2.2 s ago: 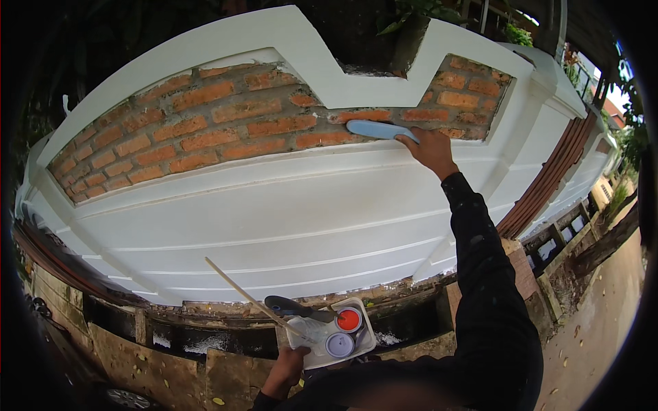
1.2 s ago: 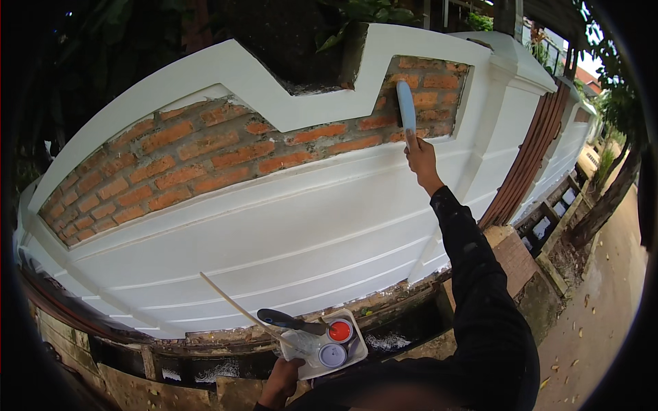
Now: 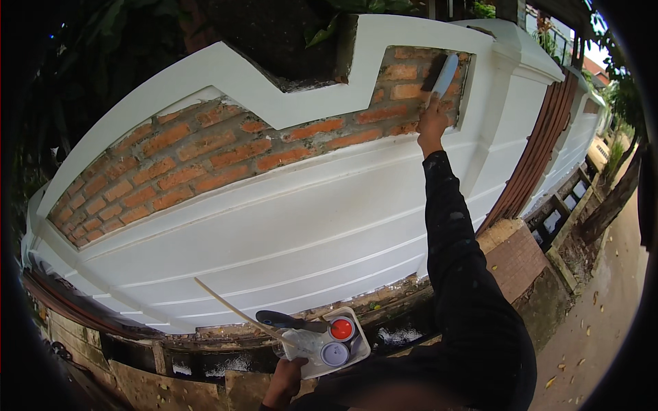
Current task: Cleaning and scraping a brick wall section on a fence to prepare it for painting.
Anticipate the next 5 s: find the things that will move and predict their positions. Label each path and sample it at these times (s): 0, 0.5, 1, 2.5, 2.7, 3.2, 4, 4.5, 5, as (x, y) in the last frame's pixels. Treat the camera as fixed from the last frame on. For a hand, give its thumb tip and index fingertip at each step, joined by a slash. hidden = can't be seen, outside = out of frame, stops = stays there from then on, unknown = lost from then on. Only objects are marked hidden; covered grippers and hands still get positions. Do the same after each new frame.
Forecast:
light blue hand brush: (443, 80) (412, 101) (391, 91) (461, 77) (443, 115) (452, 136) (465, 77) (438, 73) (409, 77)
white tray with paint cans and tools: (325, 343) (316, 356) (317, 361) (329, 365) (327, 365) (336, 361) (337, 353) (341, 349) (333, 354)
left hand: (306, 360)/(310, 357) (294, 372)/(296, 373) (290, 388)/(295, 377) (305, 381)/(307, 382) (307, 385)/(307, 383) (318, 382)/(311, 372) (314, 370)/(311, 369) (319, 365)/(320, 361) (311, 377)/(314, 366)
right hand: (426, 96)/(416, 112) (412, 122)/(406, 141) (391, 113)/(390, 132) (453, 91)/(443, 109) (439, 131)/(434, 153) (453, 147)/(450, 168) (458, 88)/(447, 99) (433, 83)/(417, 96) (400, 94)/(387, 114)

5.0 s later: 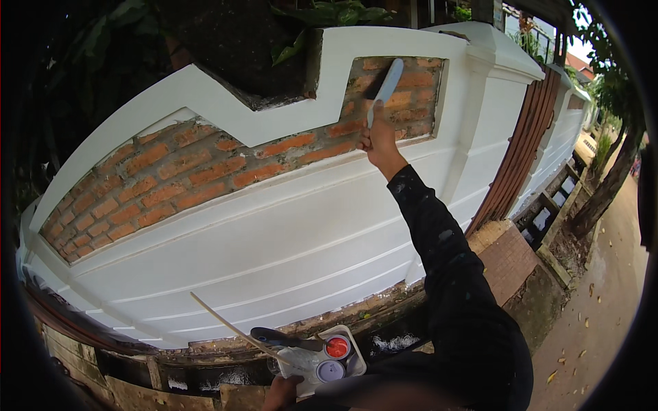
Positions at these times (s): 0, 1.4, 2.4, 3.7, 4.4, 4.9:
light blue hand brush: (387, 85) (431, 85) (410, 127) (434, 152) (419, 147) (432, 129)
white tray with paint cans and tools: (321, 362) (326, 365) (330, 369) (331, 371) (332, 371) (329, 366)
left hand: (299, 385)/(302, 374) (300, 383)/(304, 381) (308, 386)/(309, 381) (310, 395)/(309, 383) (311, 390)/(310, 383) (308, 385)/(308, 380)
right hand: (378, 103)/(366, 123) (409, 109)/(412, 111) (408, 153)/(416, 155) (438, 166)/(446, 170) (410, 158)/(415, 154) (403, 134)/(412, 134)

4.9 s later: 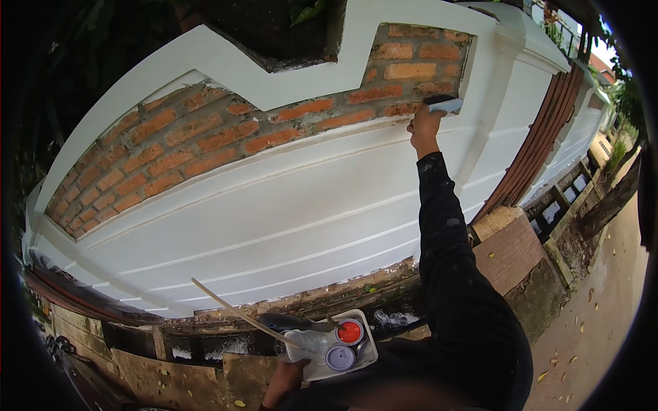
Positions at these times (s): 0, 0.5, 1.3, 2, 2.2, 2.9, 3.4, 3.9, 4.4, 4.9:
light blue hand brush: (443, 106) (428, 97) (413, 98) (376, 127) (289, 186) (467, 204) (386, 231) (374, 245) (382, 241) (374, 203)
left hand: (309, 365)/(309, 360) (303, 362)/(304, 355) (308, 363)/(308, 355) (306, 368)/(305, 359) (303, 369)/(303, 363) (297, 361)/(298, 353) (312, 353)/(311, 345) (308, 353)/(310, 348) (318, 352)/(319, 345) (308, 355)/(307, 345)
right hand: (413, 109)/(423, 110) (410, 115)/(430, 108) (378, 125)/(407, 109) (346, 166)/(368, 142) (312, 207)/(313, 175) (465, 230)/(478, 213) (398, 253)/(402, 235) (386, 265)/(389, 246) (394, 263)/(398, 246) (387, 230)/(389, 211)

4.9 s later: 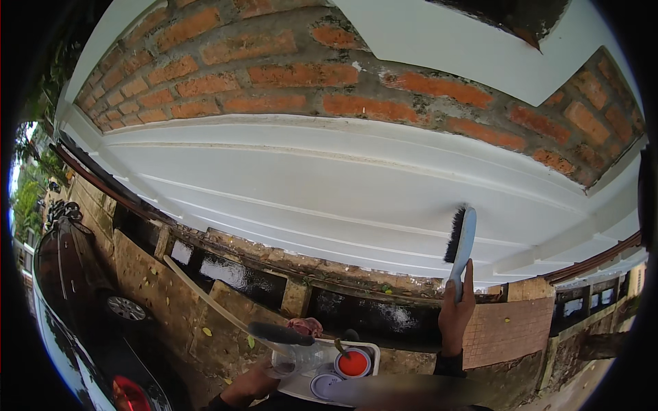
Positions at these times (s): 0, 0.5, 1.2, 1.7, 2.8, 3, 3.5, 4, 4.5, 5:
light blue hand brush: (462, 244) (459, 236) (461, 213) (516, 26) (517, 22) hidden outside hidden outside outside
white tray with paint cans and tools: (325, 372) (319, 350) (291, 349) (278, 353) (267, 353) (267, 352) (265, 358) (263, 347) (265, 352) (270, 348)
left hand: (293, 373)/(297, 358) (284, 345)/(290, 331) (263, 356)/(269, 347) (249, 361)/(256, 355) (238, 358)/(246, 352) (235, 358)/(246, 355) (237, 362)/(246, 353) (234, 352)/(243, 347) (236, 355)/(244, 349) (239, 349)/(248, 345)
right hand: (455, 284)/(471, 263) (451, 279)/(468, 256) (464, 274)/(485, 241) (581, 72)/(570, 38) (571, 36)/(579, 47) unknown

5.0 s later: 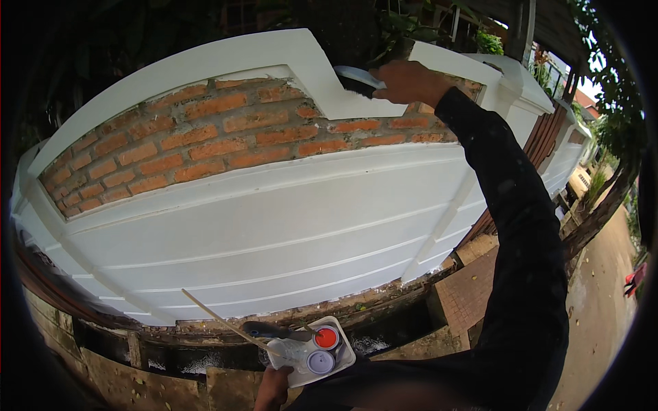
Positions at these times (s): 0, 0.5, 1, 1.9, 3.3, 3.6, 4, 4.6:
light blue hand brush: (359, 79) (356, 80) (377, 74) (382, 64) (353, 75) (402, 68) (345, 234) (407, 239)
white tray with paint cans and tools: (311, 352) (308, 352) (310, 353) (316, 355) (310, 363) (312, 360) (318, 357) (322, 366)
left hand: (288, 367)/(291, 365) (284, 373)/(289, 367) (290, 374)/(289, 373) (298, 375)/(298, 373) (291, 383)/(291, 379) (296, 380)/(293, 376) (301, 379)/(296, 378) (307, 377)/(301, 374)
right hand: (386, 93)/(382, 76) (390, 91)/(388, 78) (396, 72)/(395, 65) (405, 64)/(410, 67) (379, 81)/(386, 76) (415, 70)/(420, 70) (365, 244)/(363, 226) (410, 257)/(413, 253)

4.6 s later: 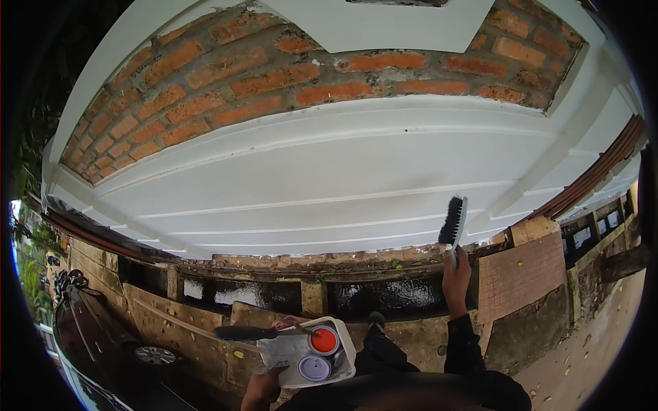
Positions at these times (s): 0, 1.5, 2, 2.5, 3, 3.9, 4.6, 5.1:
light blue hand brush: (454, 226) (573, 154) (568, 148) (534, 137) (467, 166) (301, 138) (237, 137) (288, 153)
white tray with paint cans and tools: (307, 354) (328, 346) (325, 342) (334, 341) (341, 345) (289, 344) (220, 341) (217, 321)
left hand: (286, 364)/(286, 356) (304, 350)/(305, 342) (304, 337)/(307, 330) (309, 339)/(310, 331) (319, 349)/(318, 341) (266, 357)/(269, 347) (202, 344)/(207, 337) (203, 337)/(209, 332)
right hand: (450, 252)/(456, 246) (550, 166)/(560, 165) (549, 168)/(559, 165) (532, 175)/(540, 164) (483, 191)/(490, 173) (308, 179)/(321, 157) (265, 151)/(249, 126) (308, 181)/(303, 156)

